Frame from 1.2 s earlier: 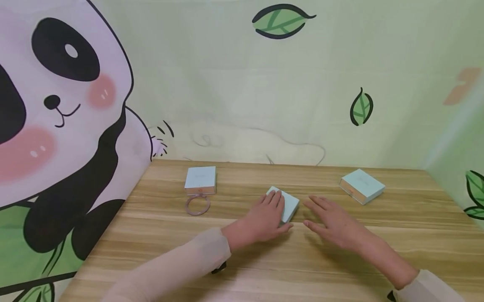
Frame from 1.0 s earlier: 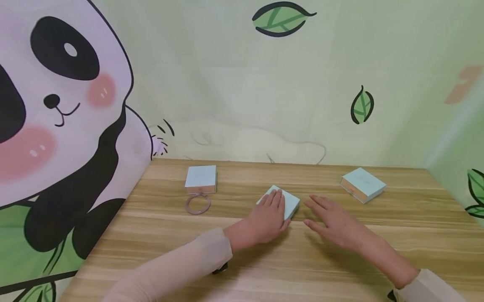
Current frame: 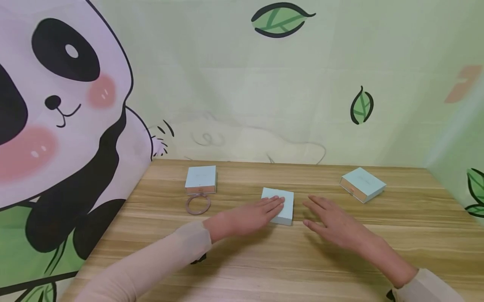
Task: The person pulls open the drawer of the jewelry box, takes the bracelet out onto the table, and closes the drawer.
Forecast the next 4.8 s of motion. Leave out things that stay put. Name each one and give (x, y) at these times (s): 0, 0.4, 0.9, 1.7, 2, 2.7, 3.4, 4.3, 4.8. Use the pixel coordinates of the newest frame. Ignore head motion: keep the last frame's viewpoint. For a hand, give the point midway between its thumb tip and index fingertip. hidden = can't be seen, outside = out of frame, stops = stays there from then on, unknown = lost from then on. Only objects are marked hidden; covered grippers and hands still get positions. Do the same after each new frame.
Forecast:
right hand: (296, 206) (296, 205) (296, 206) (296, 206) (295, 205) (295, 206) (290, 200) (286, 200) (291, 201)

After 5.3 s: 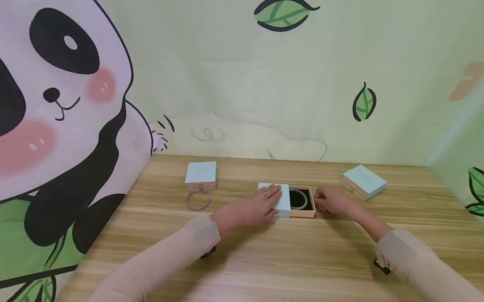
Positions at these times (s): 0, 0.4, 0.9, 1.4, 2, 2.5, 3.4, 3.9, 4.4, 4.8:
pale purple bracelet: (297, 199) (297, 199) (297, 199) hidden hidden hidden (308, 200) (307, 201) (290, 231) (281, 239)
right hand: (307, 199) (311, 200) (300, 190) (283, 194) (283, 197) (284, 196) (290, 193) (290, 198) (276, 222) (267, 236)

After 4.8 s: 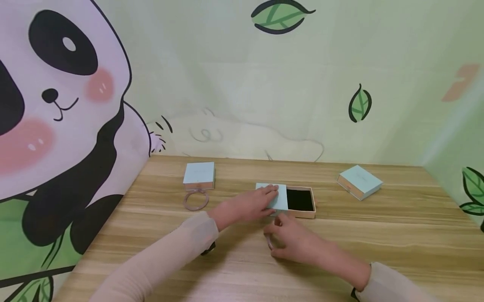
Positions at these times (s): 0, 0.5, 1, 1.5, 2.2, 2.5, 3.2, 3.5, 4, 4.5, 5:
pale purple bracelet: (278, 239) (276, 239) (276, 236) (277, 229) stops
right hand: (265, 236) (261, 233) (260, 228) (265, 224) (305, 195) (309, 198) (308, 201) (311, 198) (307, 196) (302, 196) (293, 196)

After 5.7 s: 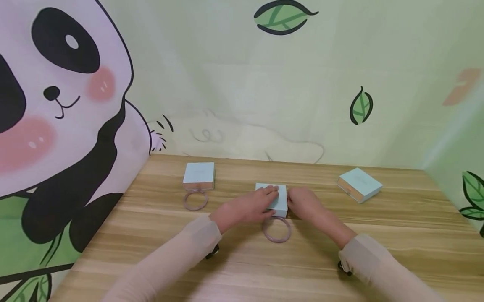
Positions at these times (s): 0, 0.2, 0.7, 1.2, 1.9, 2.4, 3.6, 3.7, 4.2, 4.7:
light blue jewelry box: (271, 200) (270, 199) (270, 199) (272, 194) (271, 194) (271, 193) (252, 184) stops
pale purple bracelet: (277, 229) (277, 229) (277, 229) (277, 229) (276, 230) (274, 224) (248, 209) stops
left hand: (272, 198) (272, 199) (277, 197) (273, 199) (269, 204) (269, 201) (251, 190) (250, 188) (255, 186) (313, 203)
right hand: (284, 198) (283, 199) (280, 198) (287, 192) (290, 194) (291, 195) (294, 197) (294, 197) (300, 192) (329, 182)

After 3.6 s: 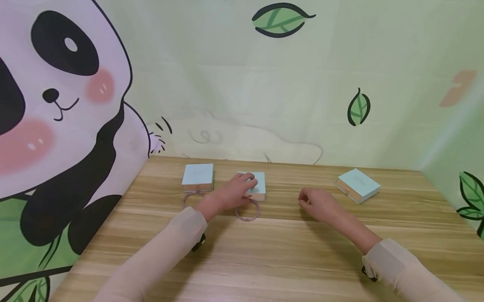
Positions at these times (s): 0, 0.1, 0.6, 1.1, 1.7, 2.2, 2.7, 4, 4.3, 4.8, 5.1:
light blue jewelry box: (358, 185) (358, 185) (358, 185) (358, 185) (357, 186) (357, 185) (356, 187) (351, 190) (347, 188) (344, 187) (343, 187)
left hand: (250, 191) (249, 190) (254, 187) (312, 204) (345, 200) (357, 190) (352, 193) (357, 195) (351, 193) (346, 191) (354, 192)
right hand: (292, 198) (293, 198) (299, 193) (327, 183) (364, 180) (370, 183) (368, 180) (371, 182) (371, 185) (365, 186) (365, 186)

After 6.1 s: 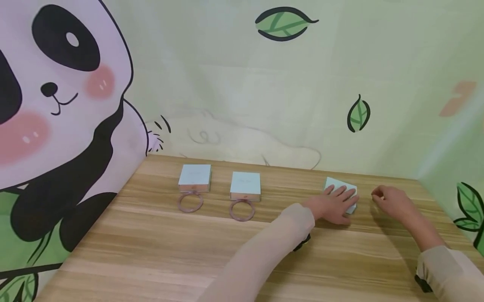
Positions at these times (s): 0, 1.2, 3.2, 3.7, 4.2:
left hand: (344, 204) (336, 196) (332, 190) stops

